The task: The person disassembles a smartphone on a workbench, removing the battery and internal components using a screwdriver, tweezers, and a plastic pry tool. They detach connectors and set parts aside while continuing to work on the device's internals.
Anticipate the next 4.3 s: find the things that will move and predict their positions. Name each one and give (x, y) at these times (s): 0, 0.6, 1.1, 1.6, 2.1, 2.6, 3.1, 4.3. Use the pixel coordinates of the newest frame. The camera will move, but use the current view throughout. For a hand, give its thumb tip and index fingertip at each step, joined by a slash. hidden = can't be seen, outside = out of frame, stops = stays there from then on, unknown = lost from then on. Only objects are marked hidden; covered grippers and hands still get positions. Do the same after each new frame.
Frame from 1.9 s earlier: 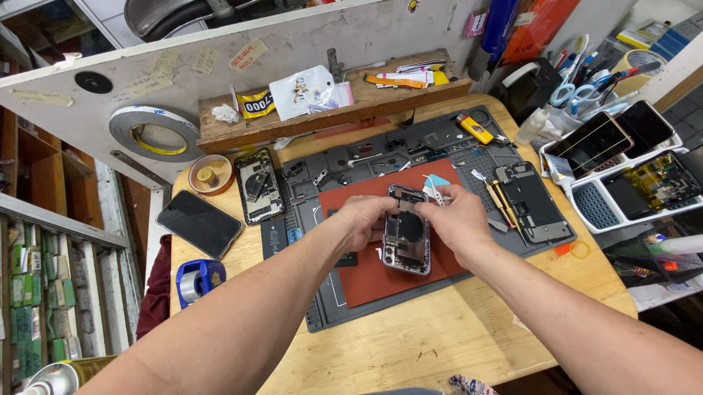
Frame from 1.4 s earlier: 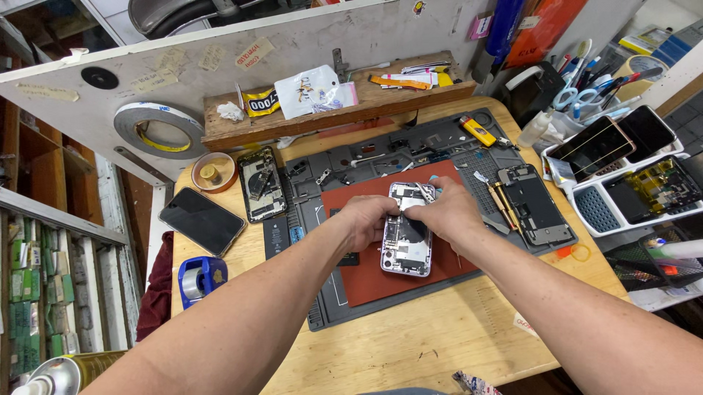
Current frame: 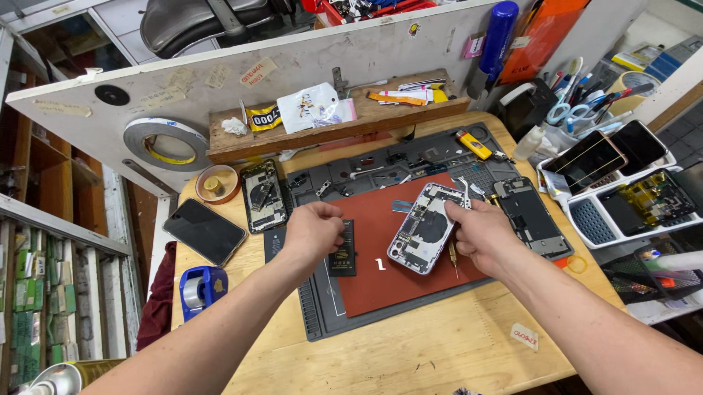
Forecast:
opened white smartphone chassis: (425, 227) (431, 211) (422, 219) (400, 224) (397, 226) stops
silver metal tweezers: (466, 194) (473, 181) (460, 188) (432, 202) (421, 197) (410, 196) stops
small white phone part: (380, 264) (378, 265) (381, 267) (383, 226) hidden hidden hidden hidden
left hand: (338, 223)/(341, 215) (375, 269)/(375, 259) (374, 265)/(374, 262) (380, 223)/(379, 221) (389, 209)/(388, 203) (375, 208)/(374, 205) (384, 206)/(381, 209) (384, 203)/(381, 203)
right hand: (449, 206)/(446, 208) (454, 191)/(453, 195) (443, 198)/(440, 202) (411, 209)/(424, 212) (407, 211)/(408, 208) (401, 210)/(404, 216) (399, 207)/(408, 207) (401, 206)/(403, 205)

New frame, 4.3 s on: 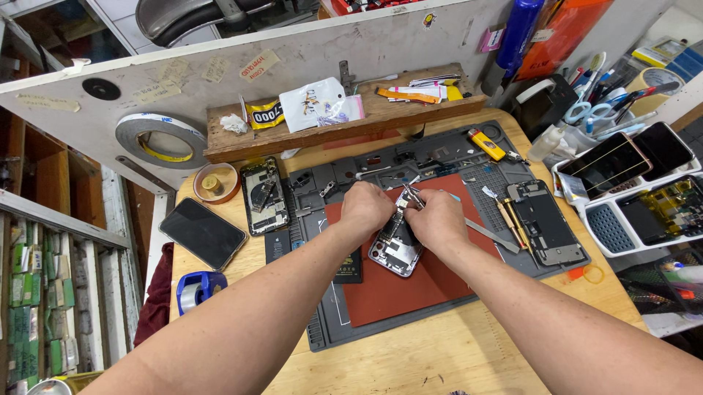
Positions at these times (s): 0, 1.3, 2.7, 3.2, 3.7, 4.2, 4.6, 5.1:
silver metal tweezers: (414, 197) (419, 216) (424, 219) (421, 217) (423, 218) (428, 219) stops
right hand: (409, 210)/(411, 208) (423, 225)/(421, 214) (422, 225)/(421, 215) (419, 225)/(417, 215) (420, 225)/(418, 216) (429, 225)/(427, 216) (426, 225)/(425, 216) (427, 221)/(429, 210)

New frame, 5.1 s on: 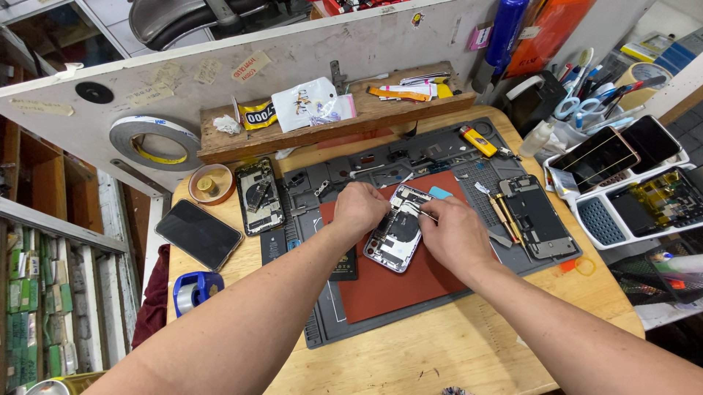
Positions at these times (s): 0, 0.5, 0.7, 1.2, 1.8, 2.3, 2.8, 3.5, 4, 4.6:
light blue plastic pry card: (440, 194) (440, 194) (440, 194) (440, 194) (440, 194) (440, 194) (456, 184) stops
long flat metal pry tool: (497, 237) (497, 237) (497, 237) (497, 237) (497, 237) (471, 213) (450, 193) (476, 218) stops
silver metal tweezers: (426, 215) (417, 214) (418, 214) (421, 217) (426, 218) (456, 213) (463, 182) hidden hidden hidden
left hand: (386, 208)/(382, 209) (388, 209)/(384, 210) (387, 208)/(383, 209) (389, 207)/(382, 209) (386, 206)/(383, 207) (416, 257)/(386, 204) (411, 261)/(380, 223) (385, 213)/(381, 212) stops
right hand: (421, 220)/(424, 209) (417, 220)/(420, 222) (417, 220)/(421, 218) (417, 220)/(421, 218) (418, 218)/(423, 215) (449, 225)/(459, 209) (452, 193)/(459, 177) (421, 227)/(419, 220) stops

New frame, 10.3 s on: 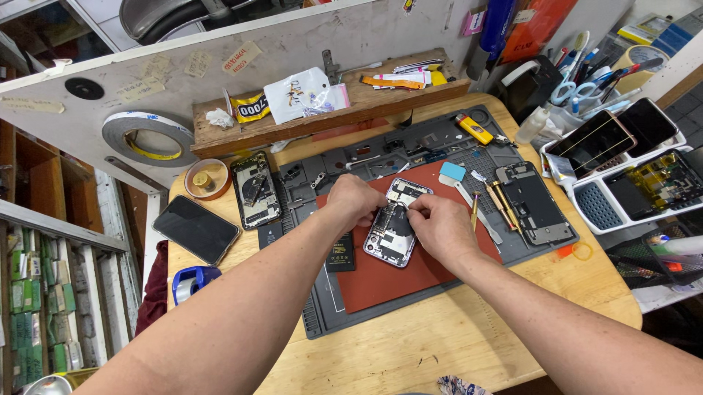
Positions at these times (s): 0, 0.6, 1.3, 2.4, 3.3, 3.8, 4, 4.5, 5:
gold precision screwdriver: (475, 216) (475, 216) hidden (463, 213) (415, 156) (382, 141) (379, 145) (394, 144) (382, 140)
left hand: (387, 203)/(377, 206) (386, 202)/(376, 209) (384, 202)/(375, 208) (379, 222)/(378, 228) (354, 189)/(360, 194) (358, 195)/(361, 198) (358, 195)/(362, 199) (362, 181)/(367, 184) (362, 186)/(367, 191)
right hand: (410, 213)/(412, 210) (416, 215)/(417, 213) (436, 198)/(440, 196) (457, 196)/(465, 206) (406, 152)/(405, 152) (377, 138)/(380, 139) (372, 144)/(374, 145) (397, 139)/(399, 137) (380, 137)/(384, 135)

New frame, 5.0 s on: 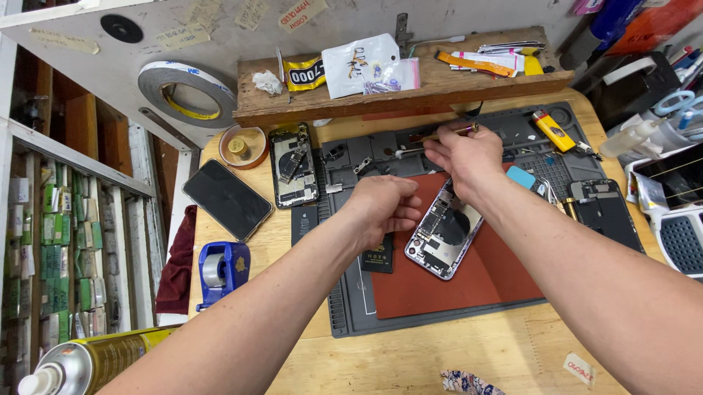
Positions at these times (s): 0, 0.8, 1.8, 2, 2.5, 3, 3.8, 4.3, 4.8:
gold precision screwdriver: (445, 134) (479, 155) (478, 183) (476, 163) (458, 134) (466, 134) (466, 141) (492, 147) (504, 180)
left hand: (413, 184)/(417, 189) (448, 169)/(438, 161) (446, 193)/(438, 195) (438, 191)/(433, 194) (434, 193)/(427, 196) (435, 192)/(428, 195) (413, 150)/(411, 147) (418, 150)/(414, 143) (438, 205)/(435, 198)
right hand: (441, 129)/(445, 127) (492, 140)/(486, 153) (495, 168)/(481, 178) (489, 157)/(487, 157) (451, 131)/(454, 127) (463, 127)/(466, 128) (467, 132)/(469, 137) (502, 142)/(507, 136) (513, 173)/(530, 159)

